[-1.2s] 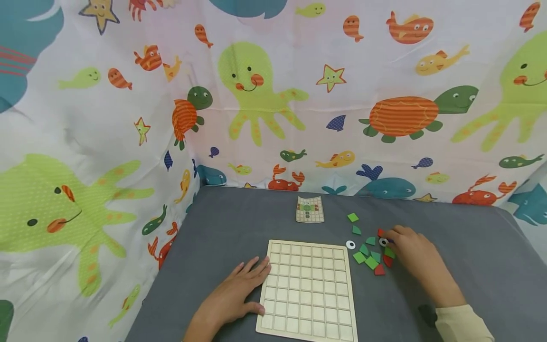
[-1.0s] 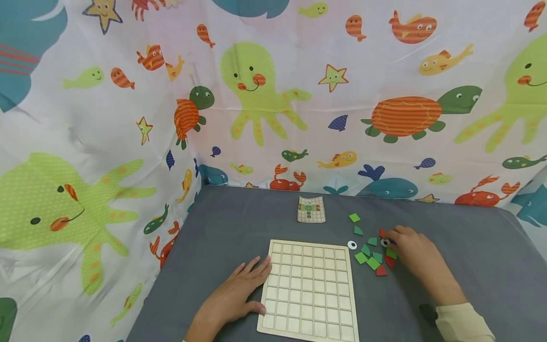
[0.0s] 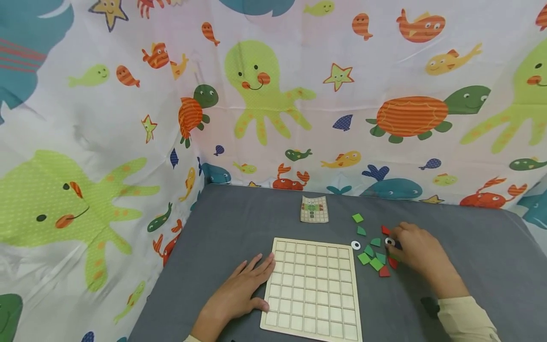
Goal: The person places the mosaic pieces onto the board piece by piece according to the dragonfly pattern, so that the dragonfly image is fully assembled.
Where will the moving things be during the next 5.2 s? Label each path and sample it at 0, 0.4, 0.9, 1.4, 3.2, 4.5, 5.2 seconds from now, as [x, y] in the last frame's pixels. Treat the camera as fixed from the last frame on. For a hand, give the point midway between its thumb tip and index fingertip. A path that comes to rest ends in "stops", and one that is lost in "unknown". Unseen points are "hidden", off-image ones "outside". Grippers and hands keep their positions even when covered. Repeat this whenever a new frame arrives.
white round eye piece: [390, 242] [359, 243] [316, 250] [301, 257] stops
right hand: [389, 245] [359, 243] [316, 252] [304, 259] [304, 259] [353, 245] [351, 241]

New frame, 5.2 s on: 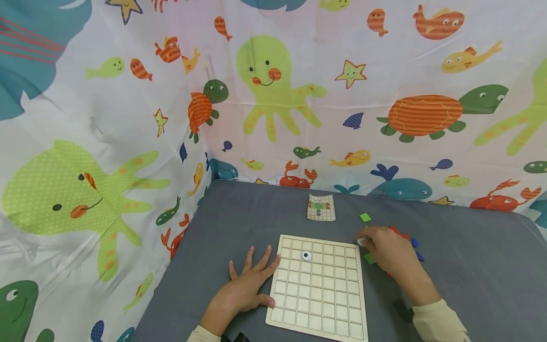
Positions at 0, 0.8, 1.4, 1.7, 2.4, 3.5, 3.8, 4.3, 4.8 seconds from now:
white round eye piece: [362, 241] [333, 250] [316, 256] stops
right hand: [359, 240] [339, 249] [324, 256] [324, 259] [323, 260] [374, 245] [387, 245] [389, 255] [387, 245]

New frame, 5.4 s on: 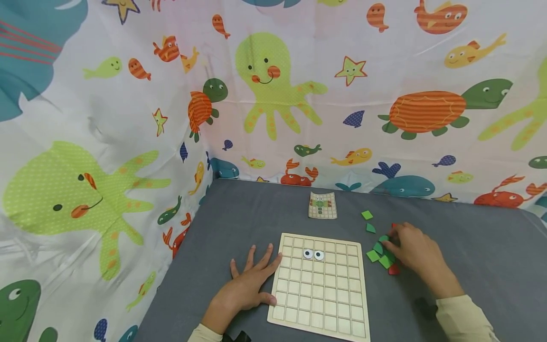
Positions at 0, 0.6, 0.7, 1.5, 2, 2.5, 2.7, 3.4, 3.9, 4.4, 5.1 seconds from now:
dark green quarter-circle piece: [384, 238] [364, 239] [355, 240] [310, 262] [307, 265] stops
right hand: [387, 241] [367, 241] [358, 243] [315, 262] [312, 264] [312, 265] [312, 266] [314, 267] [318, 264] [345, 256] [379, 250]

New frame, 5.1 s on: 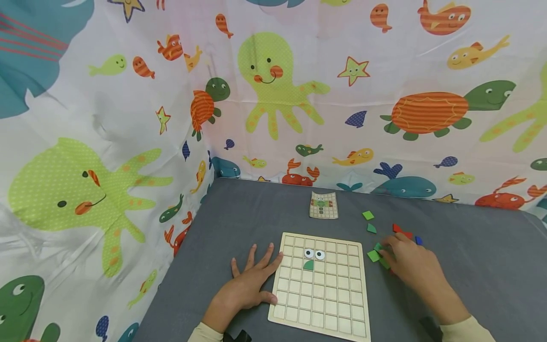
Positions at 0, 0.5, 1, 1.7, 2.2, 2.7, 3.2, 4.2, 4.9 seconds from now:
dark green quarter-circle piece: [378, 247] [377, 248] [377, 243] [376, 242] [357, 247] [326, 266] [317, 266] stops
right hand: [380, 250] [379, 250] [377, 247] [374, 244] [358, 249] [329, 264] [324, 266] [322, 268] [324, 271]

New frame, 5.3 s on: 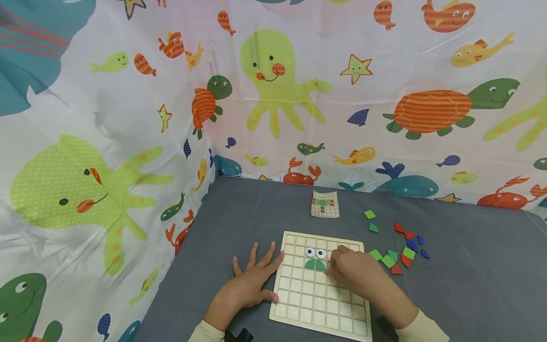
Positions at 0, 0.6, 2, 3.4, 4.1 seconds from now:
dark green quarter-circle piece: [393, 256] [393, 256] [393, 256] [383, 247] [330, 264]
right hand: [333, 271] [355, 271] [397, 260] [386, 252] [337, 266]

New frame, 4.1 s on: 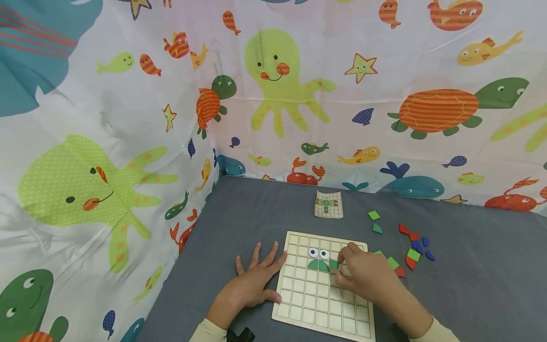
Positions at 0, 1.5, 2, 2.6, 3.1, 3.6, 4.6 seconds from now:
dark green quarter-circle piece: [333, 265] [312, 274] stops
right hand: [341, 267] [322, 275] [321, 275] [313, 277] [316, 280] [324, 280] [364, 254]

